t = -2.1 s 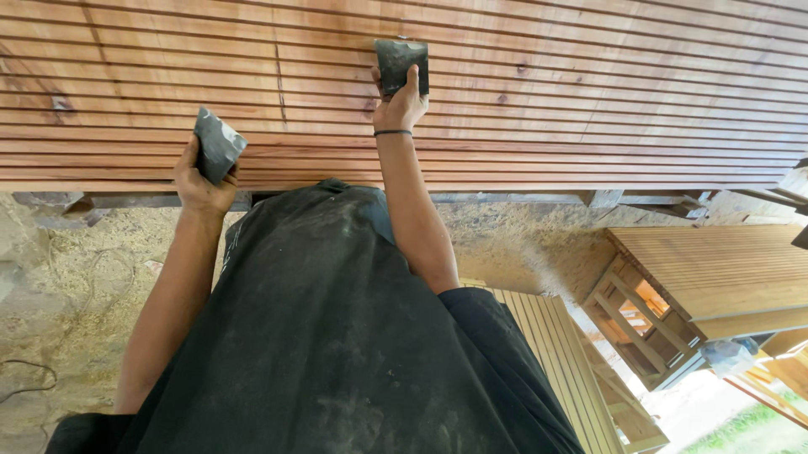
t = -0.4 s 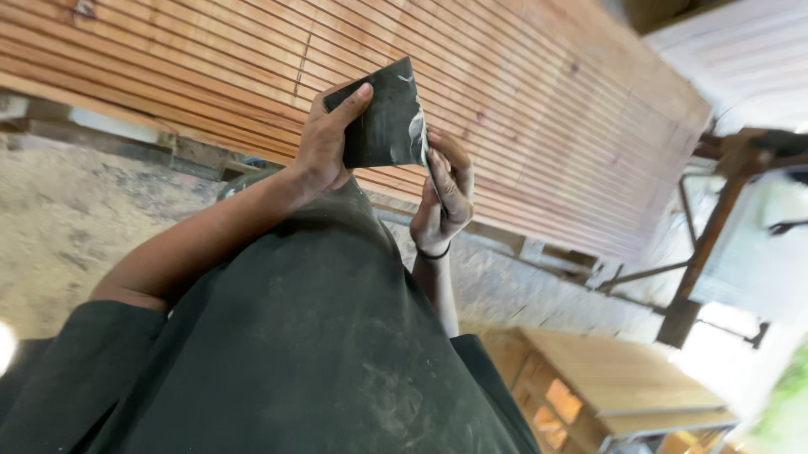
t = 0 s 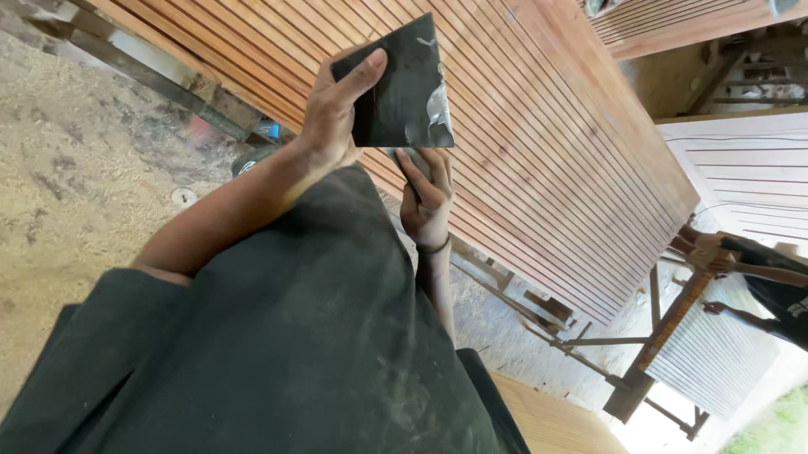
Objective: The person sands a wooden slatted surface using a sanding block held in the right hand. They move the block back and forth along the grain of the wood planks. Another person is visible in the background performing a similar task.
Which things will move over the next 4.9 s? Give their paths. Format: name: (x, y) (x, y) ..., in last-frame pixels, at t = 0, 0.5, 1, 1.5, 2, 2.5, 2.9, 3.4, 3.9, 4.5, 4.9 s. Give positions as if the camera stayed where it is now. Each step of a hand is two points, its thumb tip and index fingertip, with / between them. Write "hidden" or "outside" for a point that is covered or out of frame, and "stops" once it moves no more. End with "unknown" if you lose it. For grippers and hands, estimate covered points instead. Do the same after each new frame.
wide dark putty scraper: (401, 91) (372, 108) (380, 132) (389, 103) (307, 76) (389, 130) (373, 101) (326, 89) (411, 126) (413, 119) (319, 54)
small dark putty scraper: (414, 168) (438, 146) (413, 148) (384, 169) (382, 189) (438, 196) (450, 155) (450, 171) (473, 193) (457, 178) (452, 151)
left hand: (372, 72)/(392, 80) (369, 93)/(373, 106) (392, 110)/(413, 102) (384, 79)/(400, 65) (277, 51)/(289, 54) (365, 99)/(384, 106) (328, 81)/(350, 75) (302, 59)/(321, 76) (405, 107)/(383, 134) (409, 104)/(399, 130) (285, 24)/(290, 9)
right hand: (422, 187)/(411, 157) (428, 170)/(417, 138) (414, 172)/(392, 143) (389, 191)/(362, 166) (407, 195)/(396, 180) (438, 184)/(436, 163) (449, 175)/(440, 151) (468, 182)/(474, 148) (448, 207)/(456, 176) (434, 192)/(435, 161) (453, 151)/(455, 133)

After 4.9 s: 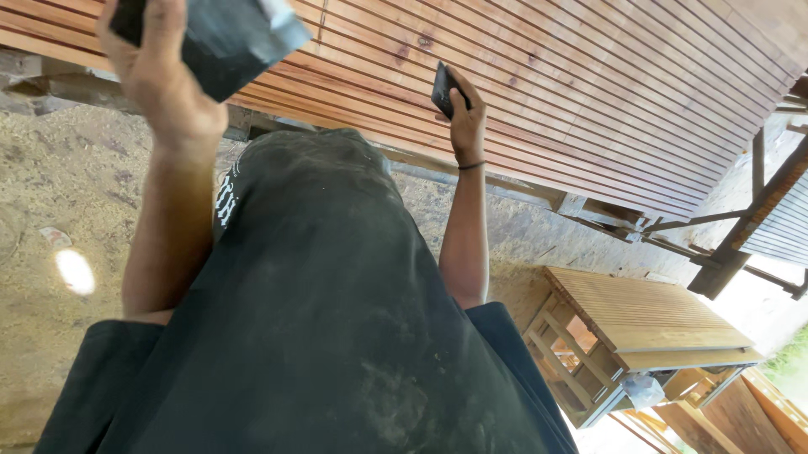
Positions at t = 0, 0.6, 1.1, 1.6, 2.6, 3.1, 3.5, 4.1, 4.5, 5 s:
wide dark putty scraper: (227, 35) (206, 58) (238, 54) (234, 54) (228, 59) (222, 54) (235, 62) (251, 74) (264, 70) (301, 61)
small dark putty scraper: (446, 90) (429, 59) (436, 58) (429, 55) (411, 44) (452, 88) (478, 111) (514, 66) (518, 55) (519, 45)
left hand: (170, 14)/outside (167, 48)/(192, 68) (206, 32)/(206, 90) (198, 32)/(216, 71) (202, 45)/(216, 71) (191, 41)/(217, 54) (202, 54)/(223, 68) (235, 79)/(234, 47) (244, 55)/(260, 65) (286, 71)/(284, 43)
right hand: (447, 88)/(443, 66) (423, 74)/(424, 47) (416, 71)/(422, 42) (421, 71)/(424, 45) (402, 45)/(411, 27) (450, 97)/(452, 77) (479, 117)/(477, 95) (507, 77)/(512, 52) (500, 65)/(510, 36) (500, 60)/(506, 31)

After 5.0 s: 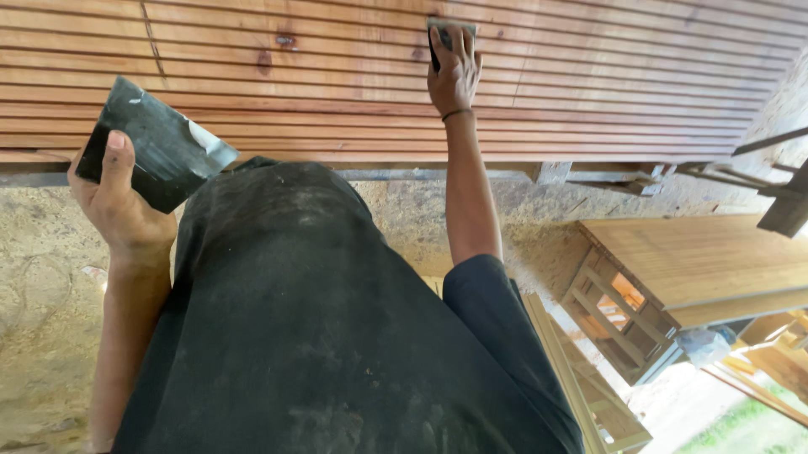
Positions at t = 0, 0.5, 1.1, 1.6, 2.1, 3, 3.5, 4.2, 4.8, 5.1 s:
wide dark putty scraper: (155, 146) (152, 166) (154, 167) (172, 156) (176, 152) (200, 154) (160, 176) (199, 205) (151, 159) (161, 158)
small dark putty scraper: (449, 42) (458, 61) (439, 64) (430, 81) (432, 83) (365, 115) (236, 169) (289, 194) (262, 184) (249, 184)
left hand: (146, 157)/(121, 138) (122, 157)/(149, 160) (126, 162)/(149, 160) (149, 156)/(161, 144) (157, 161)/(141, 140) (157, 145)/(190, 127) (115, 163)/(138, 154) (172, 178)/(196, 150) (120, 134)/(150, 159) (131, 132)/(171, 140)
right hand: (434, 61)/(431, 31) (455, 61)/(453, 43) (437, 67)/(430, 49) (424, 93)/(420, 70) (433, 91)/(423, 74) (380, 123)/(365, 95) (261, 195)/(216, 181) (250, 177)/(286, 130) (278, 200)/(236, 186) (248, 203)/(214, 185)

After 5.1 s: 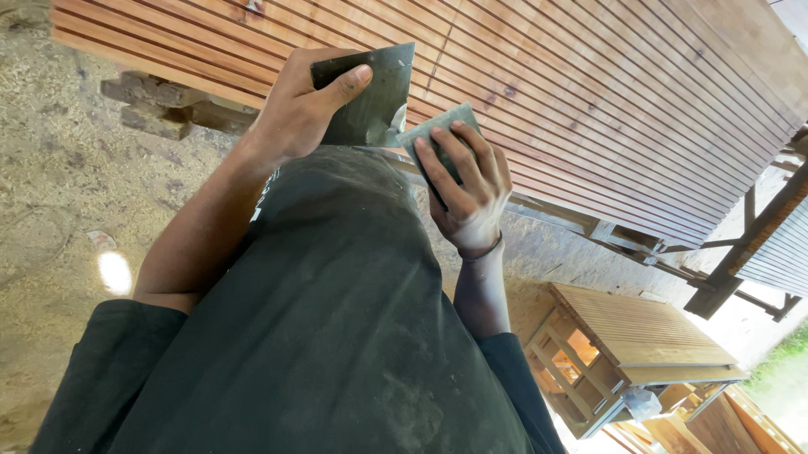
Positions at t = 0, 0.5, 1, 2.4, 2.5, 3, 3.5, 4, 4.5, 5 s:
wide dark putty scraper: (369, 98) (289, 28) (251, 28) (264, 30) (267, 35) (268, 40) (270, 44) (272, 37) (269, 40) (274, 47)
small dark putty scraper: (439, 145) (446, 94) (456, 47) (462, 48) (453, 45) (470, 41) (470, 49) (483, 60) (455, 37) (475, 36)
left hand: (366, 69)/(376, 86) outside (222, 12)/(238, 6) (238, 13)/(258, 8) (240, 12)/(259, 6) (243, 23)/(259, 20) (245, 20)/(263, 15) (246, 19)/(263, 15) (244, 22)/(261, 17) (249, 26)/(265, 22)
right hand: (424, 160)/(415, 136) (444, 97)/(438, 78) (452, 56)/(454, 33) (460, 54)/(464, 39) (448, 50)/(454, 35) (464, 55)/(466, 27) (460, 58)/(467, 29) (480, 66)/(475, 45) (455, 48)/(456, 26) (470, 46)/(473, 15)

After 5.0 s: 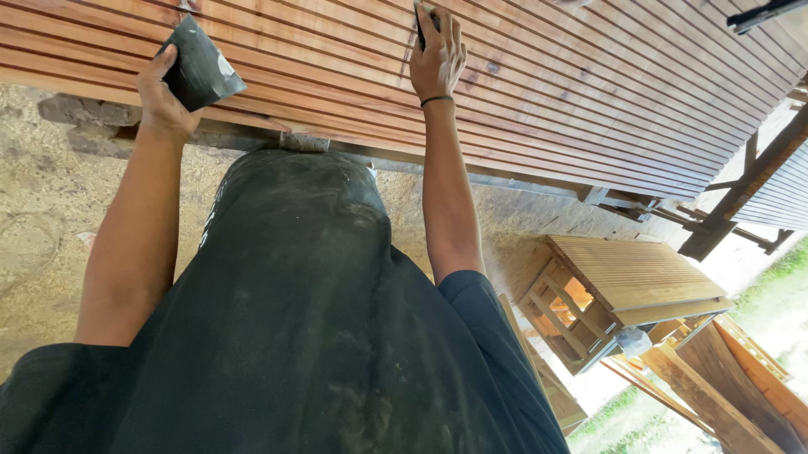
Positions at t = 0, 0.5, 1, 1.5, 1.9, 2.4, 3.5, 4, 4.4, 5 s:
small dark putty scraper: (425, 25) (432, 28) (437, 31) (434, 57) (419, 63) (427, 66) (399, 58) (427, 39) (422, 41) (425, 71)
right hand: (423, 36)/(421, 2) (423, 47)/(416, 12) (434, 39)/(432, 14) (431, 58)/(425, 33) (413, 78)/(412, 49) (414, 76)/(414, 47) (400, 67)/(400, 44) (432, 39)/(420, 33) (430, 36)/(419, 30) (426, 76)/(418, 57)

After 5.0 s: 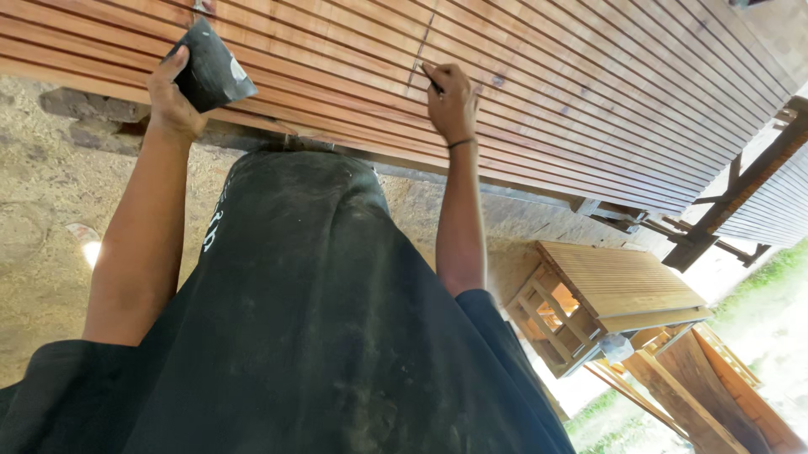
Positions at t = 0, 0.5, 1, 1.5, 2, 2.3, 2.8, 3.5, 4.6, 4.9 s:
wide dark putty scraper: (212, 68) (215, 67) (214, 66) (212, 65) (210, 68) (214, 77) (217, 66) (213, 82) (287, 142) (219, 157)
small dark putty scraper: (432, 79) (433, 74) (433, 75) (433, 79) (408, 66) (433, 93) (428, 86) (444, 100) (365, 190) (350, 221)
left hand: (179, 51)/(200, 42) (183, 47)/(202, 38) (181, 44)/(200, 39) (179, 44)/(197, 35) (178, 49)/(199, 37) (183, 53)/(202, 45) (184, 49)/(203, 41) (179, 69)/(200, 57) (254, 120)/(280, 113) (164, 138)/(207, 157)
right hand: (433, 84)/(425, 65) (419, 83)/(423, 55) (419, 83)/(425, 54) (432, 87)/(425, 65) (406, 73)/(411, 55) (430, 97)/(427, 71) (415, 97)/(420, 70) (434, 106)/(433, 90) (367, 214)/(348, 196) (358, 226)/(341, 206)

